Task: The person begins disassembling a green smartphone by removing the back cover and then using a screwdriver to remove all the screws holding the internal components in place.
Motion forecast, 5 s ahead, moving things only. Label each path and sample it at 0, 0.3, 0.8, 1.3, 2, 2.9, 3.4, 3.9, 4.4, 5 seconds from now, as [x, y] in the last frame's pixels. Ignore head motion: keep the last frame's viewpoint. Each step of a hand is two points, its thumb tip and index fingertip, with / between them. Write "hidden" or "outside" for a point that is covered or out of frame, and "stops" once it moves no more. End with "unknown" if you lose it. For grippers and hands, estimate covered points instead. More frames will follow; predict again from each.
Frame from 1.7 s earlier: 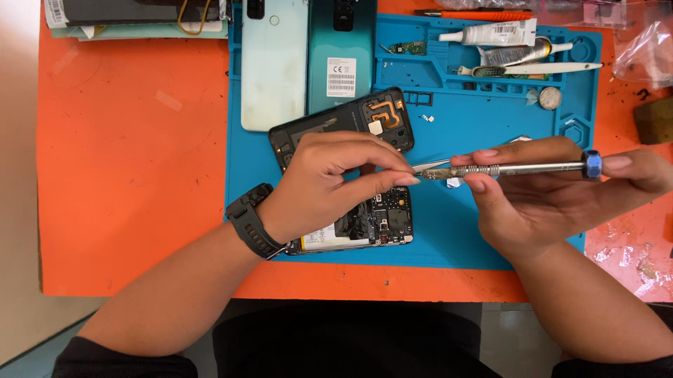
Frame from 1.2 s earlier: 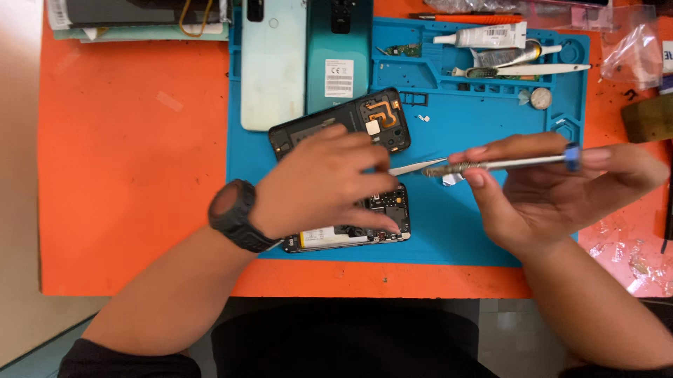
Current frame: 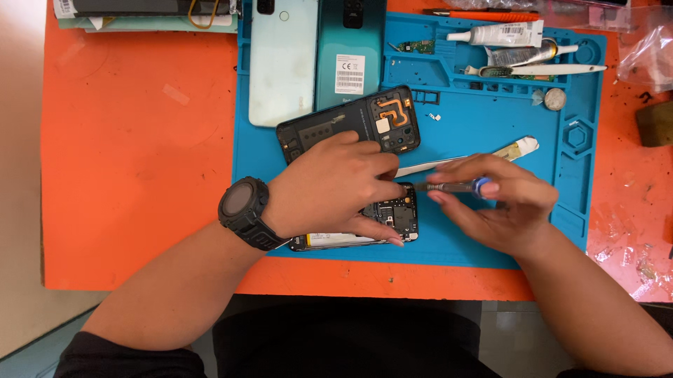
silver precision screwdriver with blue cap: [452, 187] [453, 183] [447, 179] [451, 187] [446, 176] [484, 141] [514, 170] [507, 182] [497, 182] [498, 178]
left hand: [398, 245]/[392, 197] [397, 247]/[391, 195] [397, 248]/[392, 195] [399, 248]/[392, 196] [404, 244]/[396, 195] [423, 181]/[426, 172] [424, 192]/[416, 182] [419, 187]/[416, 178] [418, 186]/[412, 179] [418, 182]/[412, 173]
right hand: [432, 200]/[487, 190] [445, 191]/[493, 186] [438, 186]/[480, 179] [425, 193]/[489, 185] [431, 197]/[466, 165] [454, 149]/[546, 119] [475, 170]/[597, 171] [470, 187]/[590, 194] [461, 184]/[567, 196] [471, 182]/[573, 189]

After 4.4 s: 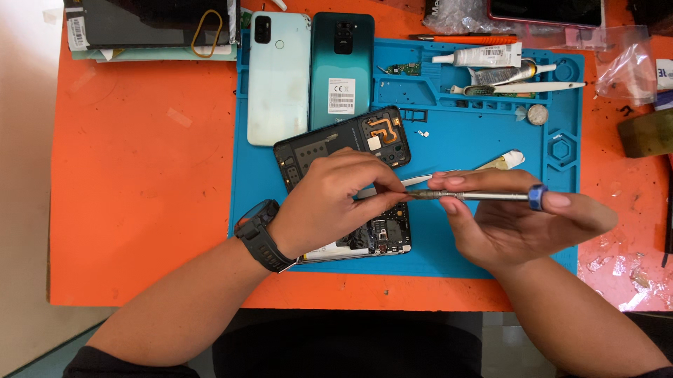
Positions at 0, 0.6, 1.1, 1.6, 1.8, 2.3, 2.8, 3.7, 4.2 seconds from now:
silver precision screwdriver with blue cap: [474, 195] [475, 191] [485, 185] [420, 213] [412, 217] [396, 227] [395, 230] [389, 239] [437, 181]
left hand: [406, 200]/[400, 193] [405, 197]/[399, 188] [407, 197]/[403, 190] [363, 271]/[372, 202] [366, 270]/[374, 203] [365, 269]/[375, 204] [365, 271]/[374, 202] [365, 272]/[376, 209] [390, 253]/[385, 196]
right hand: [443, 198]/[535, 207] [452, 196]/[539, 201] [462, 186]/[555, 187] [400, 224]/[461, 208] [394, 231]/[447, 213] [388, 244]/[415, 225] [387, 243]/[411, 231] [380, 248]/[396, 247] [418, 196]/[486, 167]

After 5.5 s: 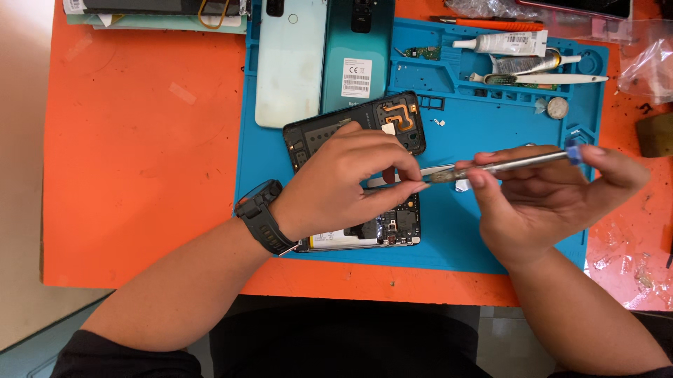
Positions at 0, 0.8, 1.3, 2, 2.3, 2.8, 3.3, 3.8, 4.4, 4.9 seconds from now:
silver precision screwdriver with blue cap: [502, 166] [509, 179] [500, 184] [483, 201] [464, 197] [456, 198] [457, 202] [450, 204] stops
left hand: [422, 188]/[416, 185] [418, 189]/[416, 183] [419, 186]/[415, 180] [397, 240]/[388, 205] [395, 239]/[392, 200] [396, 243]/[388, 201] [399, 252]/[381, 209] stops
right hand: [473, 160]/[578, 159] [474, 180]/[581, 187] [463, 175]/[573, 196] [460, 207]/[542, 200] [440, 203]/[513, 195] [437, 206]/[500, 197] [458, 209]/[498, 207] [437, 208]/[476, 204] [431, 211]/[472, 203] [427, 213]/[478, 212]

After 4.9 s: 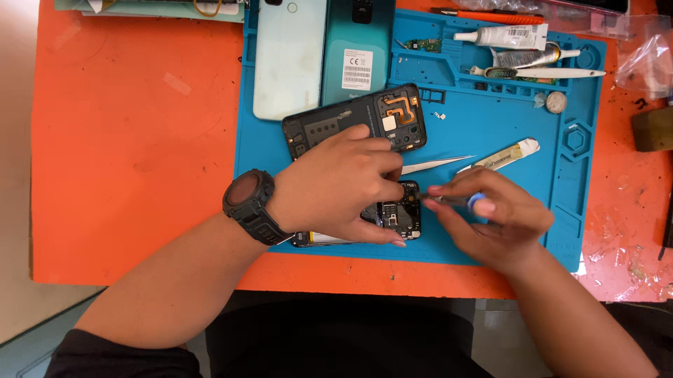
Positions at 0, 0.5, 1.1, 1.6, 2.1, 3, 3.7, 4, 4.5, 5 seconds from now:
silver precision screwdriver with blue cap: [452, 201] [451, 191] [495, 174] [505, 177] [498, 183] [524, 191] [543, 194] [540, 189] [542, 185] [542, 191]
left hand: [402, 248]/[383, 202] [402, 248]/[388, 201] [434, 204]/[430, 178] [441, 198]/[439, 182] [438, 198]/[440, 192] [431, 190]/[429, 194] [442, 199]/[449, 193] [443, 196]/[448, 192] [444, 196]/[449, 192] [441, 192]/[444, 188]
right hand: [429, 208]/[483, 206] [427, 201]/[484, 187] [462, 182]/[559, 170] [470, 185]/[571, 173] [459, 191]/[563, 178] [486, 190]/[598, 199] [507, 192]/[621, 198] [507, 190]/[616, 187] [516, 188]/[630, 177] [513, 184]/[622, 194]

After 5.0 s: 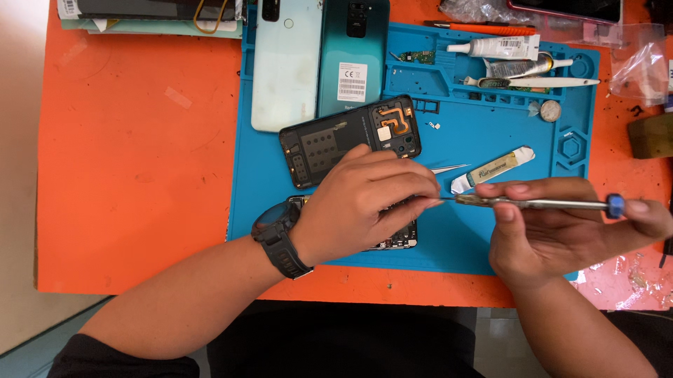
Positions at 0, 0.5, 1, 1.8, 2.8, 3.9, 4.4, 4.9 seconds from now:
silver precision screwdriver with blue cap: [534, 203] [536, 204] [531, 207] [533, 185] [527, 193] [534, 210] [524, 220] [492, 221]
left hand: [434, 203]/[438, 199] [437, 207]/[440, 203] [438, 206]/[442, 202] [433, 192]/[441, 193] [435, 192]/[443, 194] [435, 207]/[435, 198] [434, 205]/[433, 198] [408, 261]/[398, 213]
right hand: [506, 195]/[611, 207] [510, 202]/[620, 203] [508, 209]/[613, 206] [510, 181]/[625, 187] [507, 190]/[622, 193] [507, 204]/[626, 225] [487, 210]/[605, 244] [460, 217]/[550, 226]

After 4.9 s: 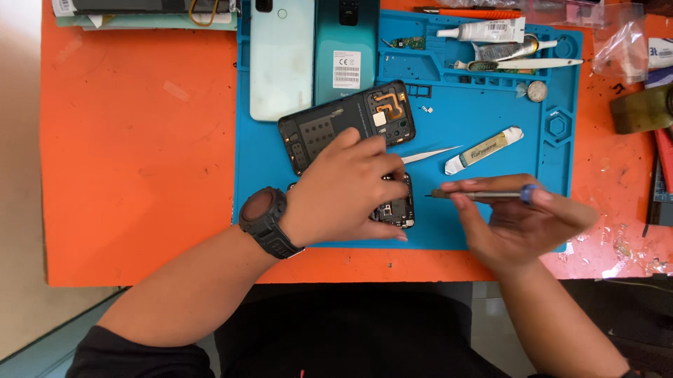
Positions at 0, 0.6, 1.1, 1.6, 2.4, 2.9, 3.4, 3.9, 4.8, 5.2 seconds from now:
silver precision screwdriver with blue cap: [482, 194] [454, 189] [443, 197] [446, 199] [442, 199] [477, 177] [482, 184] [491, 188] [501, 196] [501, 201]
left hand: [405, 239]/[394, 195] [401, 233]/[394, 200] [400, 236]/[394, 199] [400, 236]/[394, 197] [402, 235]/[393, 198] [420, 207]/[411, 186] [428, 201]/[426, 193] [430, 197]/[434, 195] [431, 209]/[417, 207] [430, 207]/[417, 207]
right hand: [452, 194]/[532, 195] [433, 196]/[491, 188] [435, 202]/[471, 204] [422, 195]/[483, 209] [422, 205]/[465, 201] [458, 177]/[536, 169] [457, 183]/[539, 183] [463, 186]/[549, 190] [480, 198]/[566, 197] [480, 203]/[569, 206]

